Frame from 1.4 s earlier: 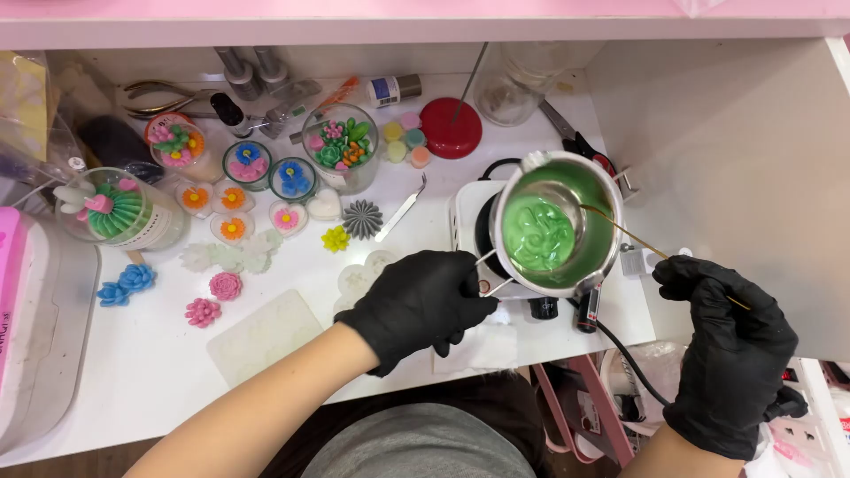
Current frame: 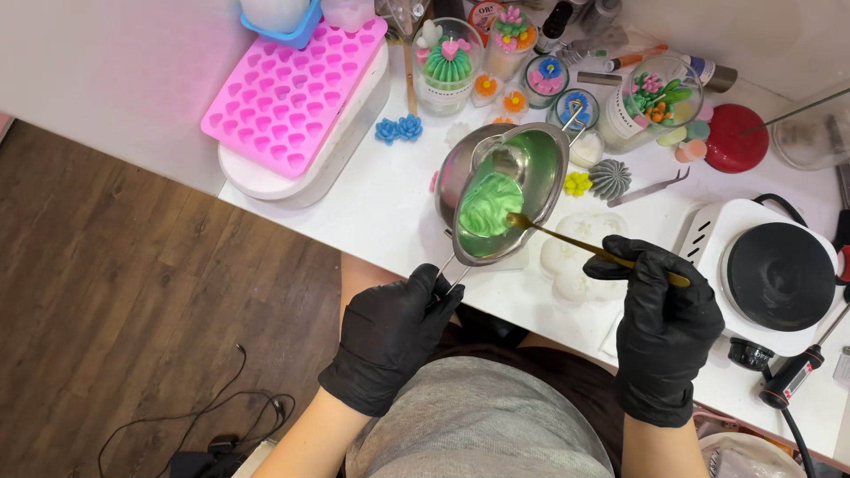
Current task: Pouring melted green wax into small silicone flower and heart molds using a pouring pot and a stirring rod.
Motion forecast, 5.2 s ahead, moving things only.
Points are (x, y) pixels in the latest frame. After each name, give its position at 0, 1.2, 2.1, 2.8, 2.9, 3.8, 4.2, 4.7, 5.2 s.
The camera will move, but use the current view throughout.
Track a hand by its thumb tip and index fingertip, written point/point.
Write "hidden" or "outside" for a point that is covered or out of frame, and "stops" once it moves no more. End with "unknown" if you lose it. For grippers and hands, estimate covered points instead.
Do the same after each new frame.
steel melting pot: (505, 194) (478, 189) (446, 175) (465, 189) (472, 192) (457, 181) (453, 173) (461, 176) (484, 186)
long gold stirring spoon: (595, 250) (575, 241) (579, 250) (588, 238) (575, 229) (578, 247) (580, 249) (582, 245) (549, 227)
left hand: (457, 294)/(437, 297) (438, 287)/(420, 288) (416, 279)/(398, 278) (429, 289)/(411, 289) (434, 291)/(416, 293) (427, 280)/(407, 279) (422, 274)/(404, 271) (429, 275)/(411, 274) (444, 285)/(426, 286)
right hand: (646, 261)/(631, 249) (631, 256)/(615, 239) (631, 266)/(619, 251) (650, 258)/(626, 240) (634, 246)/(615, 230) (632, 266)/(615, 248) (630, 268)/(618, 252) (632, 266)/(621, 250) (600, 242)/(588, 227)

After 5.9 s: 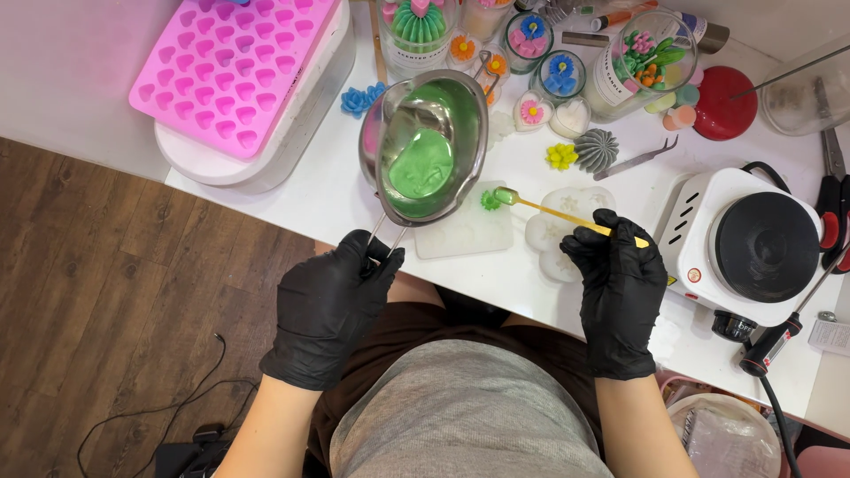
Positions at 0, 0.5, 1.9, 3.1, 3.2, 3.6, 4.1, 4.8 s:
steel melting pot: (426, 149) (424, 143) (402, 132) (408, 131) (410, 133) (425, 135) (455, 149) (417, 130)
long gold stirring spoon: (571, 219) (568, 229) (559, 214) (562, 217) (563, 217) (573, 201) (538, 187) (567, 216)
left hand: (398, 258)/(379, 259) (397, 254)/(378, 255) (381, 248)/(363, 250) (385, 247)/(365, 250) (385, 248)/(366, 249) (395, 251)/(375, 252) (413, 264)/(393, 263) (389, 247)/(369, 247)
right hand: (626, 235)/(610, 219) (613, 249)/(607, 232) (612, 230)/(597, 214) (612, 238)/(603, 223) (611, 238)/(604, 224) (632, 220)/(607, 202) (581, 199)/(569, 181) (621, 235)/(605, 216)

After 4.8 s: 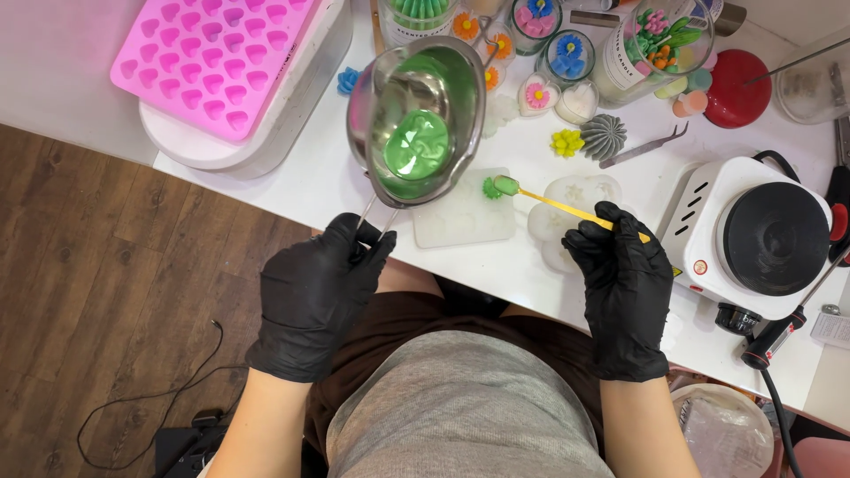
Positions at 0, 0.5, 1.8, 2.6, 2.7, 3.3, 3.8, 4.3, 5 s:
steel melting pot: (420, 121) (425, 121) (435, 126) (454, 139) (451, 139) (396, 122) (389, 116) (400, 121) (469, 147)
long gold stirring spoon: (572, 211) (572, 216) (571, 216) (535, 189) (526, 186) (544, 207) (538, 210) (542, 209) (534, 205)
left hand: (390, 242)/(370, 241) (394, 241)/(374, 240) (402, 244)/(381, 245) (413, 256)/(393, 257) (411, 256)/(393, 258) (373, 243)/(356, 241) (367, 240)/(352, 244) (374, 242)/(356, 244) (422, 262)/(401, 263)
right hand: (628, 231)/(612, 211) (625, 235)/(606, 217) (620, 240)/(613, 223) (578, 199)/(564, 182) (583, 201)/(563, 182) (603, 222)/(587, 204) (590, 225)/(576, 207) (595, 226)/(580, 208) (576, 219)/(562, 199)

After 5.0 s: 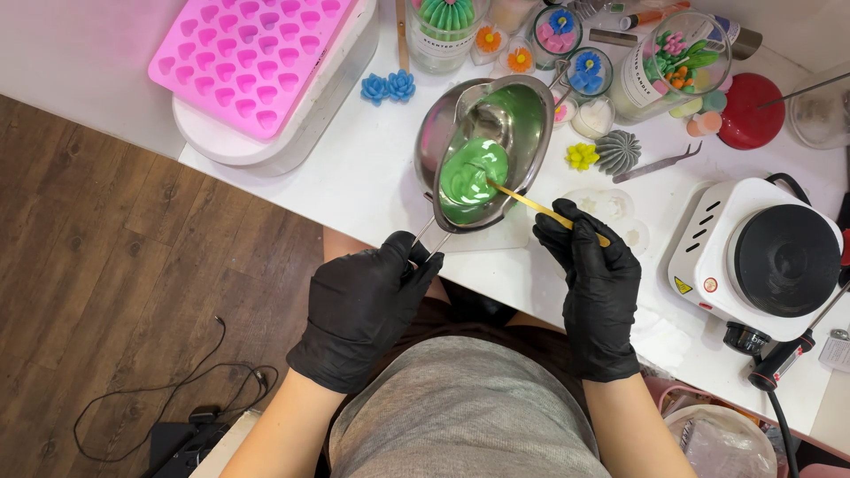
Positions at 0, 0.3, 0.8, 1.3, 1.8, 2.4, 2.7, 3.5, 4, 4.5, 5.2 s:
steel melting pot: (487, 151) (471, 146) (406, 120) (407, 118) (412, 123) (477, 152) (488, 159) (495, 161) (448, 141) (405, 123) (425, 130)
long gold stirring spoon: (545, 211) (547, 203) (550, 219) (547, 224) (549, 228) (547, 211) (543, 219) (546, 220) (544, 217) (550, 226) (550, 227)
left hand: (437, 261)/(416, 262) (426, 257)/(406, 257) (384, 239)/(367, 241) (382, 238)/(366, 243) (384, 243)/(364, 246) (425, 262)/(404, 263) (433, 269)/(414, 269) (436, 268)/(418, 268) (409, 252)/(389, 253) (379, 242)/(362, 247) (393, 246)/(375, 250)
right hand: (586, 227)/(572, 207) (604, 228)/(582, 207) (606, 237)/(587, 220) (595, 242)/(580, 224) (594, 252)/(586, 232) (599, 244)/(583, 219) (591, 244)/(582, 224) (590, 235)/(571, 215) (607, 244)/(580, 221) (601, 243)/(580, 226) (597, 254)/(584, 231)

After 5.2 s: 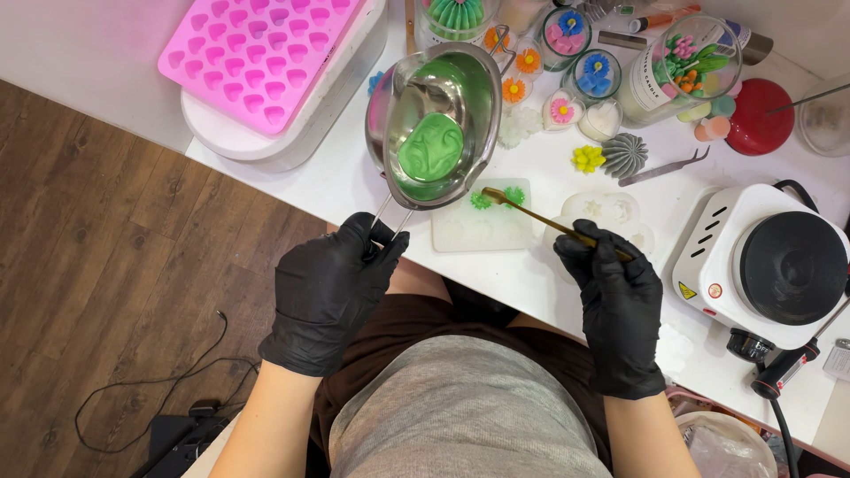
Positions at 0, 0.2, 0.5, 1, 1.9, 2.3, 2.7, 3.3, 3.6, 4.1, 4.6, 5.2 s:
steel melting pot: (437, 125) (456, 130) (507, 157) (514, 160) (413, 116) (426, 121) (447, 128) (511, 164) (496, 157) (409, 120) (402, 115) (414, 119)
left hand: (402, 241)/(384, 244) (416, 245)/(394, 244) (449, 263)/(428, 259) (452, 266)/(435, 259) (385, 235)/(368, 240) (395, 239)/(375, 242) (410, 242)/(391, 242) (450, 266)/(433, 264) (440, 263)/(422, 258) (381, 238)/(363, 237) (376, 238)/(359, 240) (382, 239)/(366, 239)
right hand: (604, 253)/(592, 231) (629, 240)/(603, 216) (618, 242)/(596, 217) (620, 244)/(596, 222) (600, 249)/(586, 229) (591, 259)/(582, 238) (624, 247)/(601, 225) (610, 244)/(594, 223) (618, 244)/(592, 225) (613, 243)/(590, 225) (601, 247)/(582, 230) (586, 264)/(578, 242)

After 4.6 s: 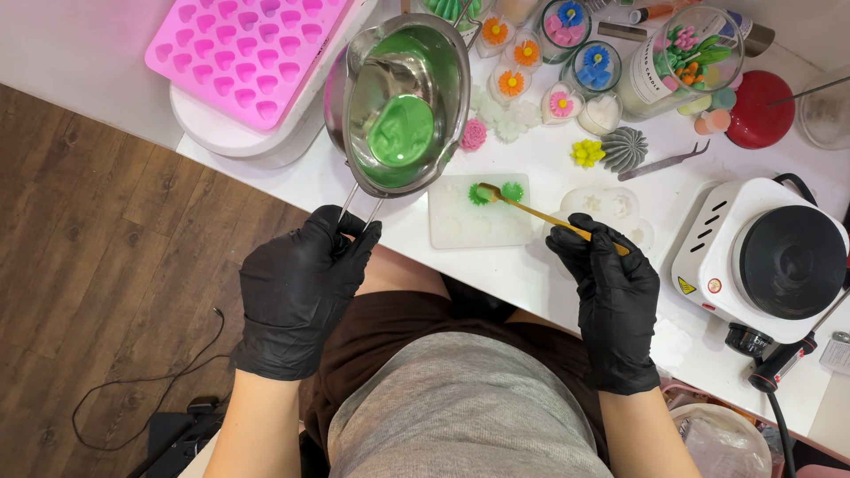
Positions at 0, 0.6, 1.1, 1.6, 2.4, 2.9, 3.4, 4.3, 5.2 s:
steel melting pot: (400, 105) (412, 109) (445, 121) (515, 161) (480, 144) (477, 138) (483, 141) (529, 175) (481, 143)
long gold stirring spoon: (554, 220) (548, 229) (575, 207) (572, 215) (591, 233) (589, 241) (583, 247) (584, 223) (586, 227)
left hand: (373, 232)/(356, 234) (380, 233)/(363, 234) (407, 240)/(388, 239) (450, 269)/(431, 265) (428, 256)/(410, 251) (426, 252)/(409, 247) (430, 254)/(412, 249) (460, 278)/(441, 270) (428, 254)/(412, 252)
right hand: (603, 241)/(584, 223) (588, 258)/(580, 235) (636, 238)/(606, 212) (618, 236)/(601, 214) (653, 252)/(620, 233) (647, 263)/(625, 245) (634, 271)/(619, 254) (639, 250)/(611, 226) (654, 254)/(621, 231)

